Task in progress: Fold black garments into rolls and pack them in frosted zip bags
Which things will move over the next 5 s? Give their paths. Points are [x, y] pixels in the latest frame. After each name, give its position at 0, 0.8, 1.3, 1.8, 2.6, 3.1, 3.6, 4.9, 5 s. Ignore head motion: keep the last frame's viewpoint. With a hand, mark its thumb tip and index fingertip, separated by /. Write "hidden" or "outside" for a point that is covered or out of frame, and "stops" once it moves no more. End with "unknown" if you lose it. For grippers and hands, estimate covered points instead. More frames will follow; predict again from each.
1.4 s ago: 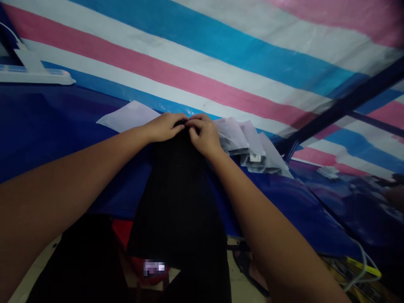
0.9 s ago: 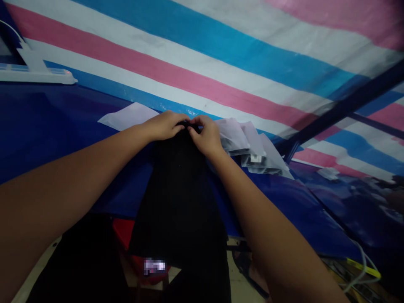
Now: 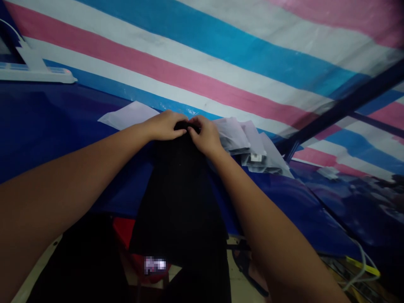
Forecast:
left hand: [185, 131]/[191, 125] [181, 135]/[185, 133] [183, 136]/[186, 130] [182, 134]/[187, 131] [182, 135]/[189, 131] [184, 136]/[183, 136] [183, 138]/[186, 134] [181, 141]/[184, 137] [183, 142]/[185, 136]
right hand: [191, 129]/[189, 125] [190, 136]/[186, 133] [188, 135]/[186, 132] [192, 136]/[188, 131] [194, 136]/[189, 133] [192, 138]/[190, 141] [189, 138]/[186, 134] [188, 140]/[188, 137] [187, 141]/[188, 138]

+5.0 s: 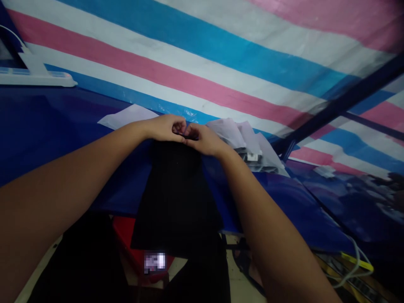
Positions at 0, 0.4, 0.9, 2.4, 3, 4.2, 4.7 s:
black garment: [177, 199] [175, 197] [176, 194] [180, 194] [180, 195] [180, 190] [180, 185]
left hand: [181, 142]/[183, 136] [178, 142]/[181, 138] [166, 138]/[180, 137] [182, 143]/[181, 142] [181, 147]/[180, 140] stops
right hand: [185, 142]/[186, 138] [189, 143]/[187, 138] [193, 144]/[188, 140] [186, 145]/[185, 140] stops

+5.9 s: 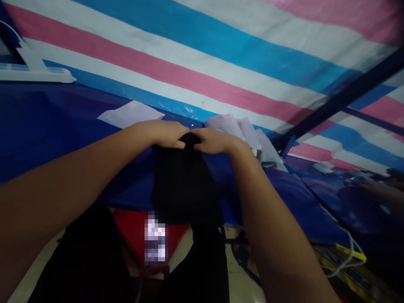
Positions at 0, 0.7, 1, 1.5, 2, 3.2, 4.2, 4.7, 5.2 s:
black garment: [184, 179] [185, 181] [188, 182] [182, 172] [182, 172] [181, 167] [182, 158] stops
left hand: [183, 149]/[184, 141] [188, 141]/[183, 142] [184, 146]/[182, 146] [184, 146]/[185, 141] [186, 146]/[183, 143] [185, 152]/[178, 147] [184, 145]/[183, 142] [188, 142]/[184, 142] [189, 145]/[188, 141]
right hand: [194, 149]/[185, 144] [187, 147]/[185, 147] [189, 150]/[183, 145] [187, 142]/[188, 143] [188, 148]/[189, 140] [188, 147]/[192, 142] [188, 144]/[191, 139] [188, 148]/[189, 139] [190, 147]/[189, 141]

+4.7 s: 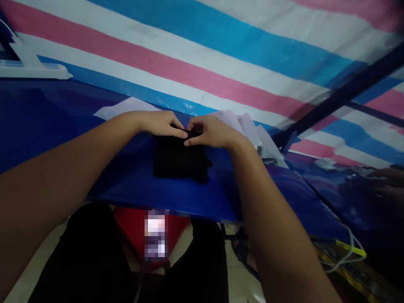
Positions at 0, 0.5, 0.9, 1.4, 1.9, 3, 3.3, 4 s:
left hand: [186, 138]/[183, 139] [187, 142]/[187, 137] [186, 142]/[186, 139] [183, 145]/[179, 143] [180, 143]/[183, 136] [183, 146]/[182, 135] [183, 145]/[181, 136] [185, 142]/[185, 137]
right hand: [186, 145]/[188, 136] [188, 144]/[188, 138] [188, 142]/[190, 138] [188, 148]/[191, 137] [186, 146]/[183, 141] [187, 146]/[182, 141] [187, 143]/[182, 142] [188, 140]/[186, 139]

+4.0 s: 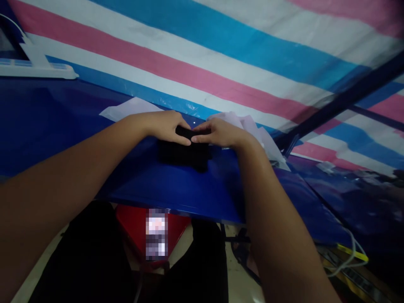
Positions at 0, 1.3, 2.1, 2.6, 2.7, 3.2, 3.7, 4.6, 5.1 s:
left hand: [189, 142]/[188, 138] [186, 149]/[184, 139] [187, 146]/[181, 139] [186, 148]/[183, 140] [186, 148]/[185, 138] [191, 139]/[180, 140] [185, 144]/[185, 139] [187, 152]/[185, 144] [192, 156]/[182, 147]
right hand: [192, 140]/[189, 139] [188, 142]/[190, 142] [193, 152]/[189, 133] [189, 149]/[188, 138] [188, 142]/[188, 139] [186, 144]/[185, 142] [190, 137]/[189, 137] [186, 141]/[192, 145] [183, 146]/[193, 150]

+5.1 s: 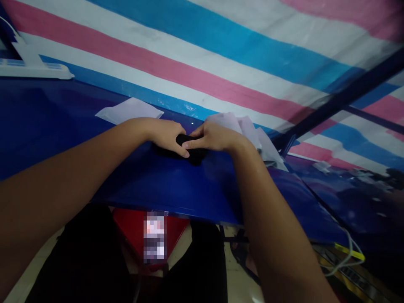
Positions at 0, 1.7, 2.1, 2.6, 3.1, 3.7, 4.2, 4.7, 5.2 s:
black garment: [181, 147] [184, 130] [183, 129] [182, 126] [180, 106] [199, 122] [193, 117] [196, 121] [194, 125]
right hand: [180, 148]/[191, 151] [182, 144]/[184, 128] [189, 140]/[187, 128] [189, 130]/[185, 121] [186, 114]/[191, 119] [195, 99]/[188, 116] [197, 97]/[186, 109] [197, 97]/[188, 106] [192, 105]/[185, 116]

